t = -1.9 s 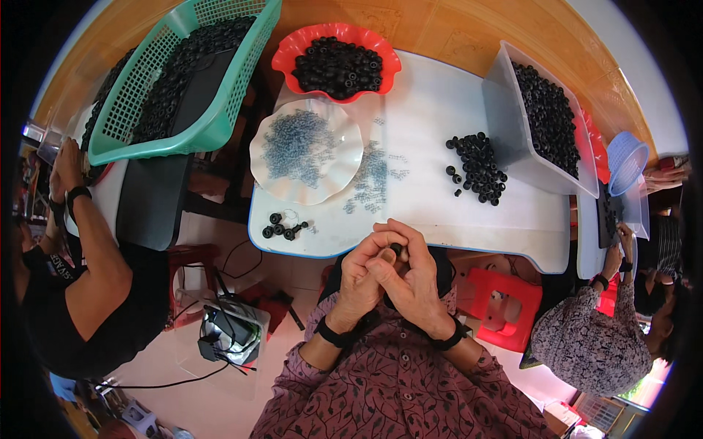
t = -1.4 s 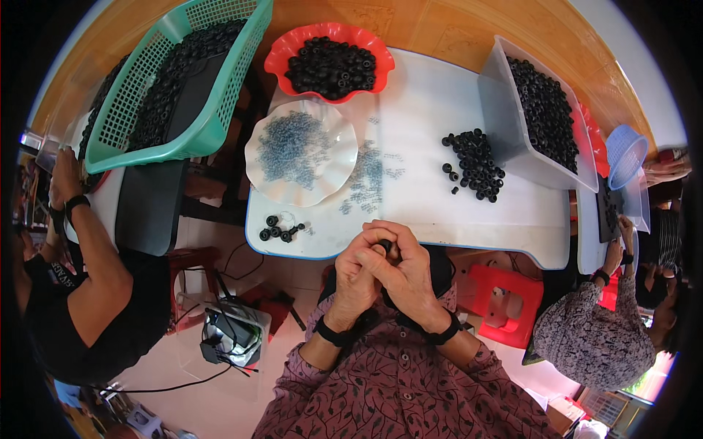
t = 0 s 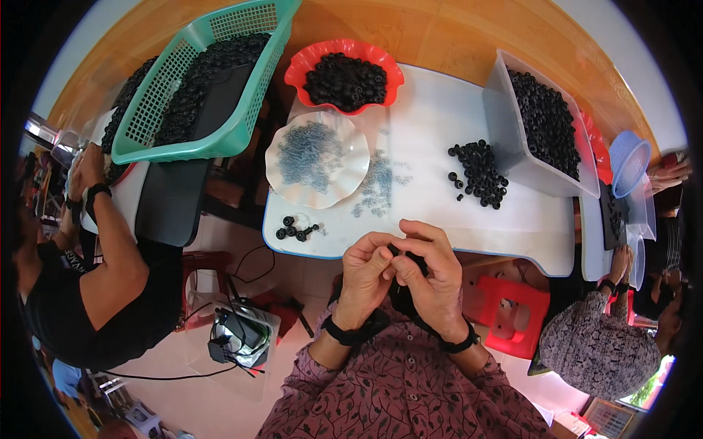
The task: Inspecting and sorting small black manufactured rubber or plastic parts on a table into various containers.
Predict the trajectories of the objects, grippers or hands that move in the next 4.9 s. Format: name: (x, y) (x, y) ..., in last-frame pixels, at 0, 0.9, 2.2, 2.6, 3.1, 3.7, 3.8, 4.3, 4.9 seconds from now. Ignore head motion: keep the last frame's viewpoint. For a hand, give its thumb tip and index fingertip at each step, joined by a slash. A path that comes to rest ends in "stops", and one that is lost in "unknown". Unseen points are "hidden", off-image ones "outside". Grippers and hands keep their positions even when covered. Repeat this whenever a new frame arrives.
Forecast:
black round plastic wheel: (393, 249) (413, 255) hidden hidden hidden hidden hidden hidden hidden
black round plastic wheel: (458, 183) (458, 183) (458, 183) (458, 183) (458, 183) (415, 217) (403, 226) (387, 229) (379, 227)
small black plastic plug: (460, 196) (460, 196) (460, 196) (460, 196) (459, 194) (437, 212) (432, 216) (407, 236) (423, 219)
left hand: (379, 250)/(395, 239) (415, 263)/(412, 247) (384, 232)/(381, 218) (383, 234)/(379, 219) (382, 235)/(379, 220) (387, 236)/(387, 221) (391, 237)/(392, 222) (378, 229)/(387, 220) (368, 226)/(382, 218)
right hand: (399, 260)/(401, 240) (424, 261)/(423, 252) (437, 215)/(438, 207) (461, 207)/(465, 197) (455, 195)/(461, 185) (420, 228)/(421, 216) (410, 237)/(411, 223) (413, 242)/(409, 225) (426, 226)/(425, 216)

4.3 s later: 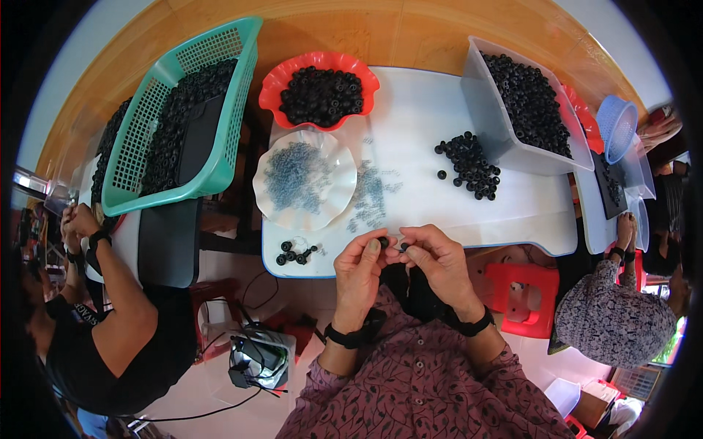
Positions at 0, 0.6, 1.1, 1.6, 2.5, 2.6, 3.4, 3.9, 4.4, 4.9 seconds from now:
small black plastic plug: (404, 246) (418, 225) hidden hidden (430, 189) stops
left hand: (375, 242)/(383, 230) (365, 240)/(377, 229) (361, 239)/(374, 229) (363, 238)/(376, 229) (360, 236)/(373, 228) (360, 236)/(372, 227) (368, 239)/(379, 231) (362, 237)/(376, 231) (363, 235)/(379, 232) (378, 239)/(392, 235)
right hand: (411, 249)/(405, 232) (422, 230)/(421, 220) (426, 195)/(424, 187) (409, 193)/(408, 188) (404, 219)/(404, 216) (400, 235)/(400, 231) (390, 243)/(392, 239) (388, 236)/(390, 237) (385, 240)/(389, 239) (418, 221)/(421, 222)

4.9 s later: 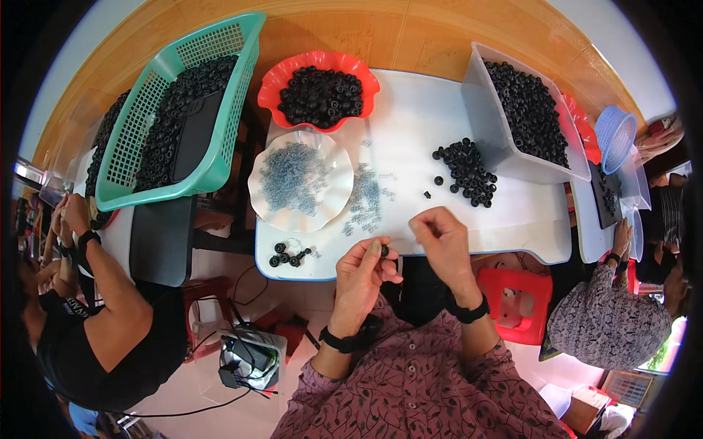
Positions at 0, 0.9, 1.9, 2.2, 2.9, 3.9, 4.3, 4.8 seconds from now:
black round plastic wheel: (384, 250) (391, 252) (402, 248) stops
small black plastic plug: (427, 194) (430, 207) (416, 245) (414, 247) stops
left hand: (373, 243)/(387, 239) (380, 243)/(396, 242) (388, 244)/(401, 237) stops
right hand: (413, 225)/(416, 226) (432, 209)/(430, 199) (420, 250)/(415, 237) (418, 250)/(413, 238) stops

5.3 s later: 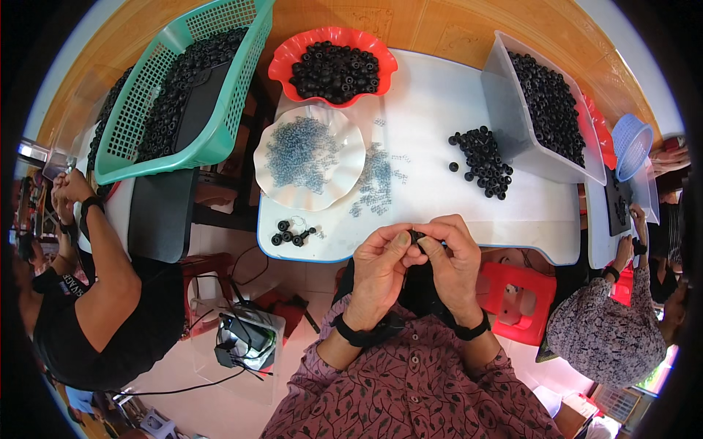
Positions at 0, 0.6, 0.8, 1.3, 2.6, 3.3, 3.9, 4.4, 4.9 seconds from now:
black round plastic wheel: (414, 236) (415, 239) (414, 240) (414, 241) hidden hidden (381, 254) hidden hidden
left hand: (401, 235)/(409, 226) (405, 242)/(409, 226) (408, 246)/(409, 226) (408, 248)/(409, 231) (409, 248)/(406, 230) (407, 248)/(410, 233) (365, 252)/(387, 240) (398, 288)/(410, 272) (408, 297)/(418, 285)
right hand: (426, 237)/(422, 227) (428, 239)/(424, 231) (429, 240)/(424, 232) (428, 241)/(424, 233) (415, 252)/(415, 239) (421, 253)/(423, 236) (420, 257)/(420, 244) (411, 299)/(406, 286) (421, 307)/(423, 300)

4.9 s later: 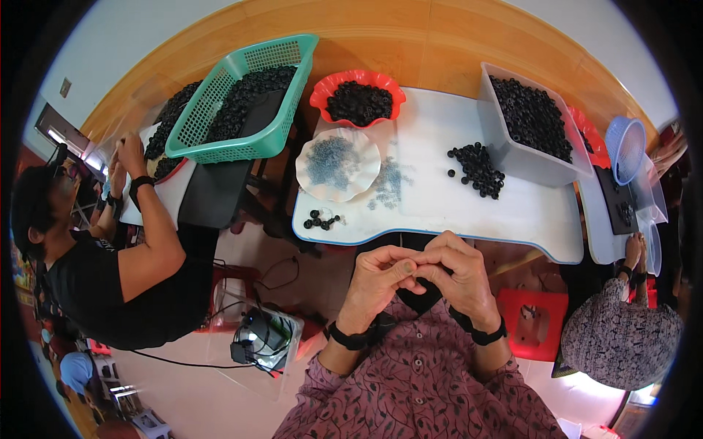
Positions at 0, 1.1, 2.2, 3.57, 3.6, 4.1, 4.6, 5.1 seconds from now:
black round plastic wheel: hidden (413, 253) (415, 239) (408, 231) stops
small black plastic plug: hidden (421, 252) (421, 239) (417, 228) stops
left hand: (410, 261)/(419, 254) (415, 262)/(413, 243) (415, 249)/(414, 231) (404, 237)/(409, 225) (404, 237)/(408, 225) (408, 235)/(410, 222) stops
right hand: (420, 267)/(420, 258) (425, 258)/(422, 249) (427, 241)/(425, 232) (420, 232)/(416, 226) (419, 232)/(415, 225) stops

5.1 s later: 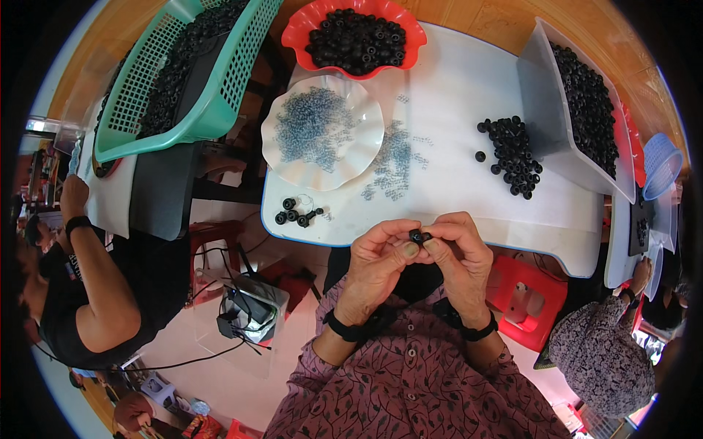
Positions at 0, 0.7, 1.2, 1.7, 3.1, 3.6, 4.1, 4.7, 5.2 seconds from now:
black round plastic wheel: (415, 236) (417, 238) (417, 239) (419, 237) (401, 239) (400, 240) (400, 245) (392, 238) (389, 240)
left hand: (412, 245)/(417, 222) (417, 249)/(417, 229) (409, 245)/(413, 228) (408, 239)/(414, 224) (388, 245)/(402, 224) (391, 256)/(404, 225) (391, 254)/(400, 232) (372, 240)/(392, 221) (374, 235)/(391, 223)
right hand: (431, 242)/(429, 230) (432, 239)/(432, 232) (430, 241)/(429, 234) (428, 239)/(432, 230) (384, 271)/(408, 216) (373, 258)/(398, 214) (376, 258)/(392, 218) (386, 274)/(424, 220) outside

